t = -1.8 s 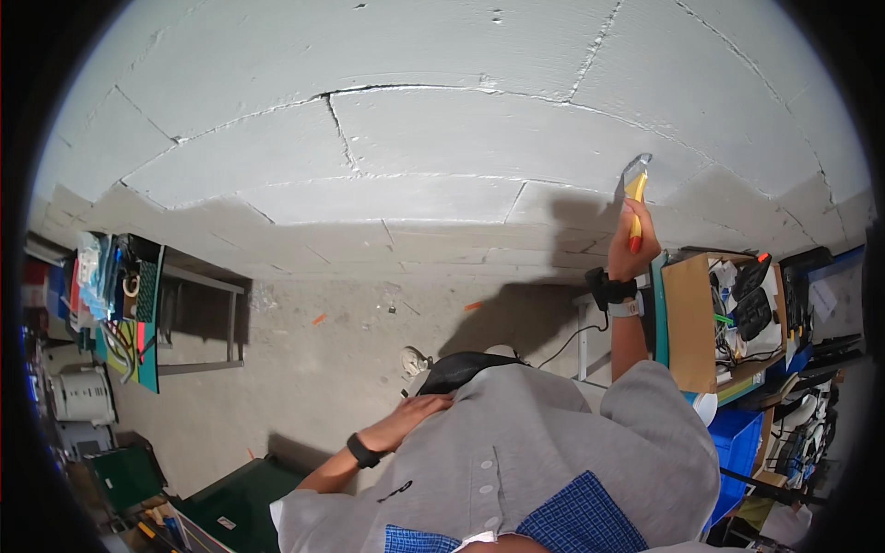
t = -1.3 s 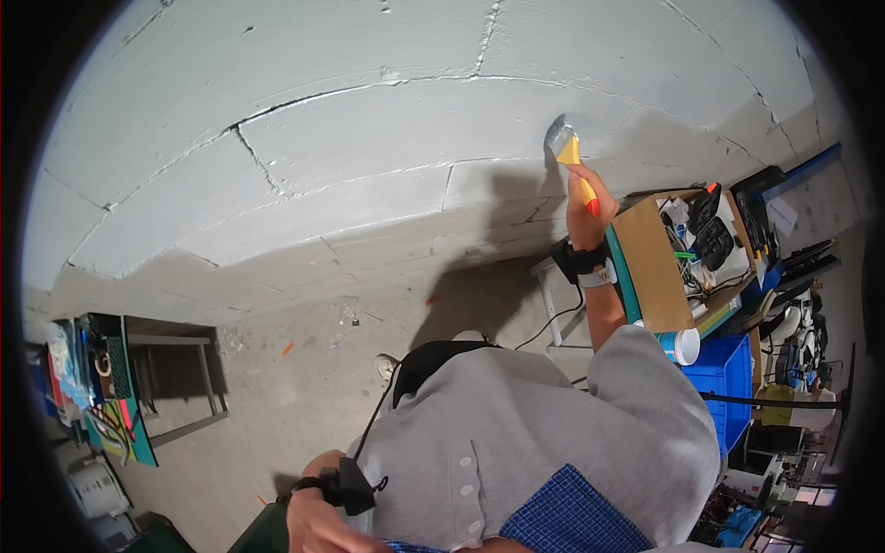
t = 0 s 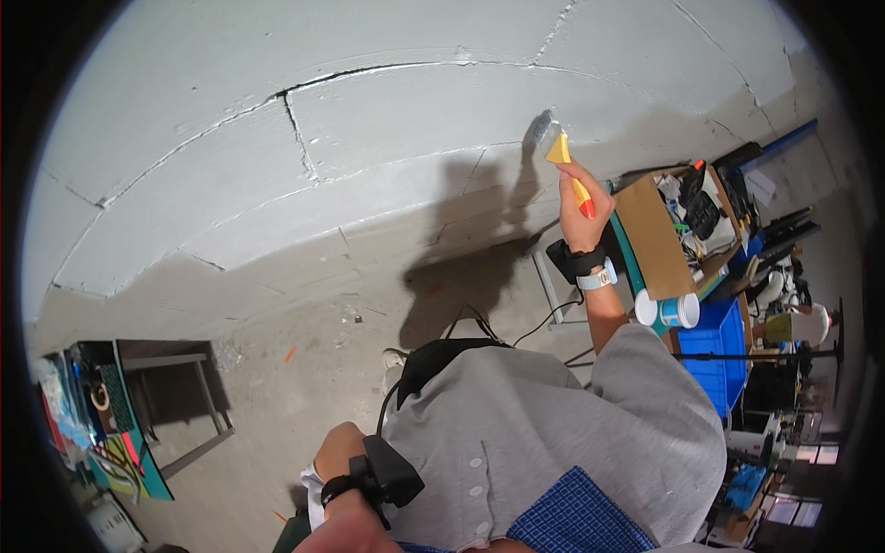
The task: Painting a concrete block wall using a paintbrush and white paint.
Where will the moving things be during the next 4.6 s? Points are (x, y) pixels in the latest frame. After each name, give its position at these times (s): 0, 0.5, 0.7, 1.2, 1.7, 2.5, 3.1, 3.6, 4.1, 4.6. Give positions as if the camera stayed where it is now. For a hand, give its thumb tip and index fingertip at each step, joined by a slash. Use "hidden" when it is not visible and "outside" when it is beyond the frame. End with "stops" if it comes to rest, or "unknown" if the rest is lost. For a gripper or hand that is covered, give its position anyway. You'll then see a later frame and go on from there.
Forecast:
yellow-handled paintbrush with red tip: (563, 156) (631, 166) (653, 151) (582, 140) (631, 128) (371, 127) (586, 137) (607, 142) (331, 197) (544, 146)
left hand: outside outside outside (772, 443)/(759, 432) (756, 473)/(747, 447) (404, 483)/(417, 463) (430, 466)/(438, 426) (442, 457)/(444, 417) (381, 466)/(386, 429) (378, 468)/(380, 419)
right hand: (566, 169)/(564, 161) (625, 176)/(625, 166) (647, 158)/(648, 150) (586, 157)/(584, 155) (626, 137)/(623, 128) (385, 142)/(376, 133) (580, 143)/(577, 137) (600, 150)/(600, 143) (344, 216)/(339, 211) (538, 158)/(539, 152)

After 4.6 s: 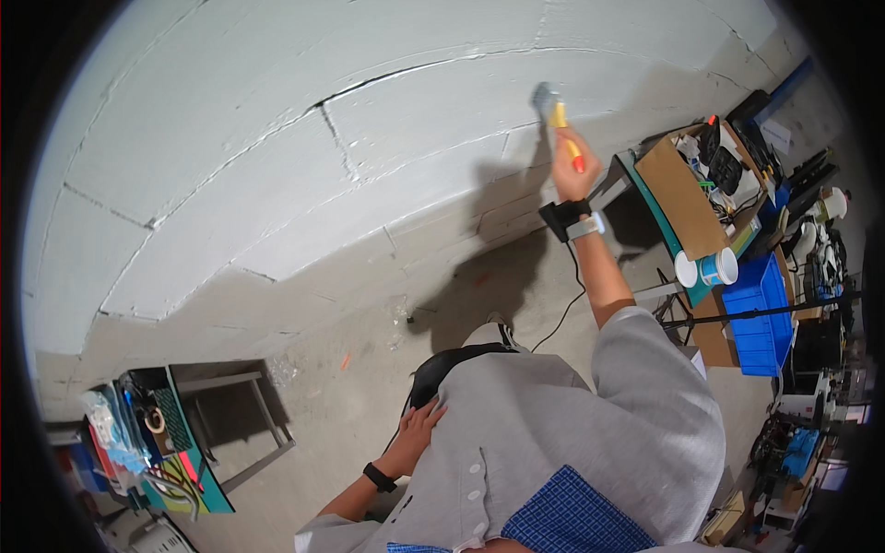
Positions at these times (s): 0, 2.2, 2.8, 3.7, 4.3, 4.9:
yellow-handled paintbrush with red tip: (559, 120) (511, 201) (515, 231) (631, 135) (595, 126) (539, 137)
left hand: (443, 452)/(442, 403) (444, 412)/(457, 387) (423, 440)/(430, 396) (463, 419)/(474, 390) (462, 431)/(473, 401) (458, 432)/(471, 400)
right hand: (556, 133)/(555, 127) (517, 207)/(514, 202) (519, 233)/(518, 228) (637, 137)/(634, 132) (591, 125)/(598, 122) (531, 144)/(540, 133)

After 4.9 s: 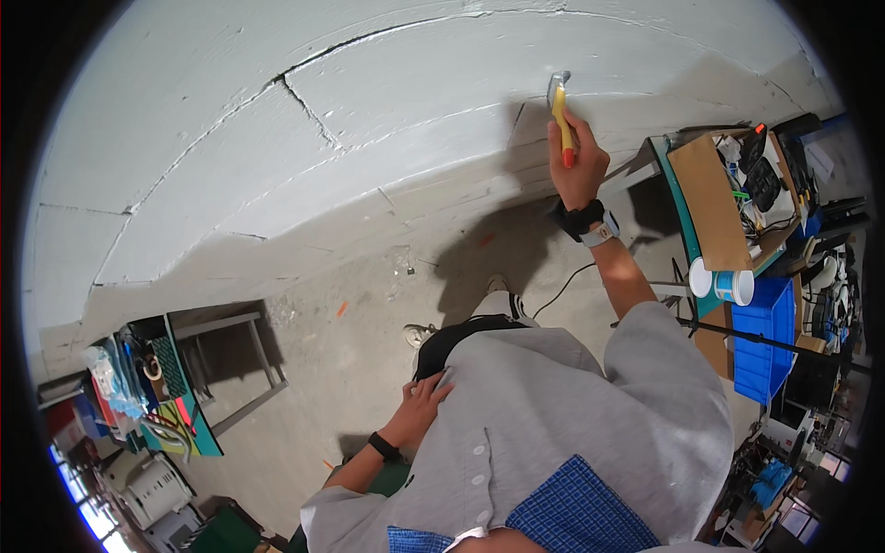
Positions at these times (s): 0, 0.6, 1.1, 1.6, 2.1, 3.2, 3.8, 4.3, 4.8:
yellow-handled paintbrush with red tip: (560, 113) (431, 155) (369, 162) (572, 105) (337, 164) (290, 184) (444, 88) (319, 127) (452, 107)
left hand: (433, 408)/(449, 379) (452, 426)/(462, 372) (437, 426)/(446, 373) (440, 427)/(443, 373) (428, 427)/(427, 381) (435, 438)/(430, 387) (408, 444)/(405, 394) (423, 436)/(414, 386) (436, 426)/(436, 374)
right hand: (550, 121)/(563, 108) (441, 170)/(439, 146) (386, 173)/(374, 150) (567, 122)/(569, 102) (349, 178)/(337, 165) (306, 188)/(295, 178) (441, 102)/(438, 85) (340, 135)/(330, 125) (487, 113)/(473, 101)

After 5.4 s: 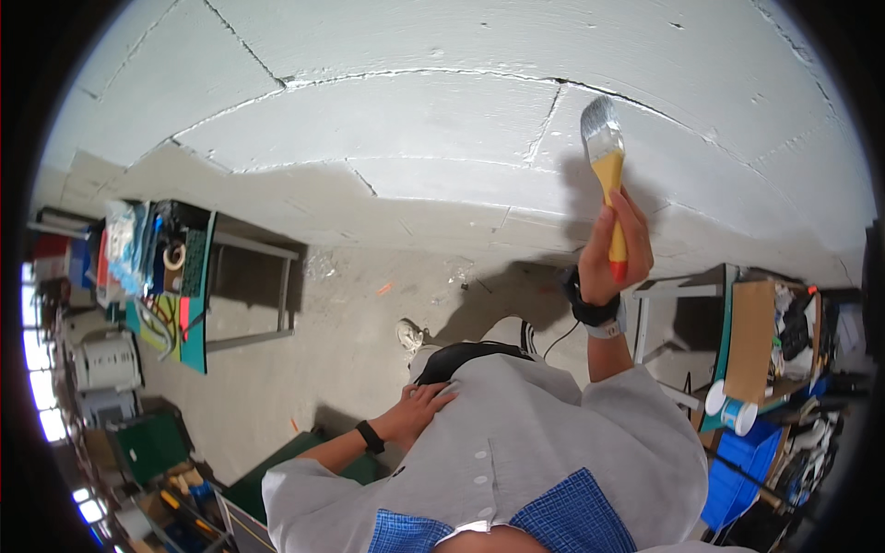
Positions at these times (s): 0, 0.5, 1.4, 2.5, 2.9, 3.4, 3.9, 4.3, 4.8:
yellow-handled paintbrush with red tip: (610, 176) (407, 154) (494, 145) (536, 171) (468, 161) (542, 184) (448, 172) (593, 211) (407, 195)
left hand: (436, 424)/(456, 392) (365, 421)/(391, 384) (379, 407)/(403, 364) (366, 411)/(391, 370) (372, 409)/(396, 366) (369, 410)/(393, 368) (367, 403)/(387, 365) (383, 403)/(401, 370) (406, 412)/(422, 385)
right hand: (606, 201)/(611, 186) (422, 172)/(415, 155) (496, 167)/(496, 155) (528, 183)/(533, 174) (476, 178)/(476, 166) (536, 194)/(538, 182) (454, 190)/(452, 179) (586, 222)/(593, 212) (415, 216)/(414, 203)

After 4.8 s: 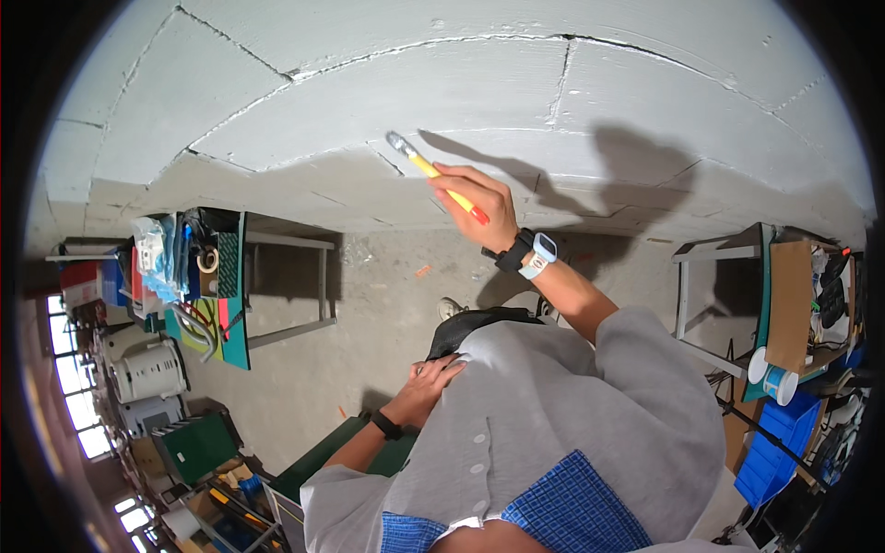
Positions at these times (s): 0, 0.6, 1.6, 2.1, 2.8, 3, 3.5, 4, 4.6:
yellow-handled paintbrush with red tip: (429, 170) (616, 144) (425, 90) (299, 157) (428, 146) (319, 179) (565, 167) (380, 169) (530, 171)
left hand: (448, 390)/(463, 361) (445, 399)/(460, 362) (355, 402)/(360, 366) (353, 386)/(357, 356) (366, 401)/(375, 353) (373, 403)/(384, 362) (364, 395)/(381, 353) (323, 386)/(334, 343) (339, 388)/(352, 345)
right hand: (439, 190)/(436, 178) (608, 165)/(612, 153) (434, 108)/(427, 92) (308, 169)/(297, 164) (425, 163)/(420, 152) (331, 194)/(320, 187) (552, 178)/(552, 167) (376, 183)/(369, 172) (525, 181)/(526, 167)

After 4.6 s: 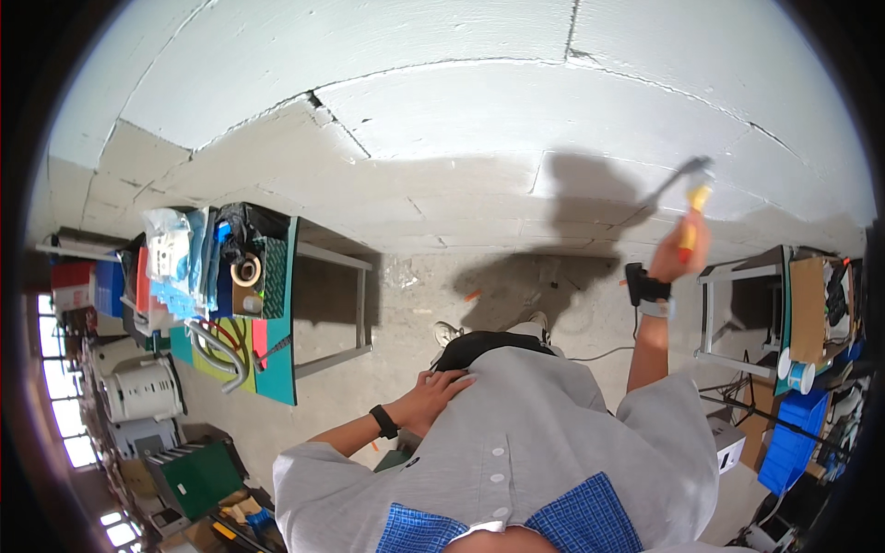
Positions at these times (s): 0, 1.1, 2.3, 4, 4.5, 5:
yellow-handled paintbrush with red tip: (696, 207) (621, 137) (593, 130) (378, 160) (652, 170) (466, 157)
left hand: (453, 425)/(472, 375) (413, 412)/(443, 364) (416, 402)/(447, 355) (403, 407)/(428, 358) (410, 407)/(438, 356) (404, 406)/(428, 357)
right hand: (690, 214)/(693, 204) (614, 154)/(613, 138) (600, 145)/(598, 133) (391, 172)/(384, 165) (637, 179)/(638, 166) (467, 169)/(461, 159)

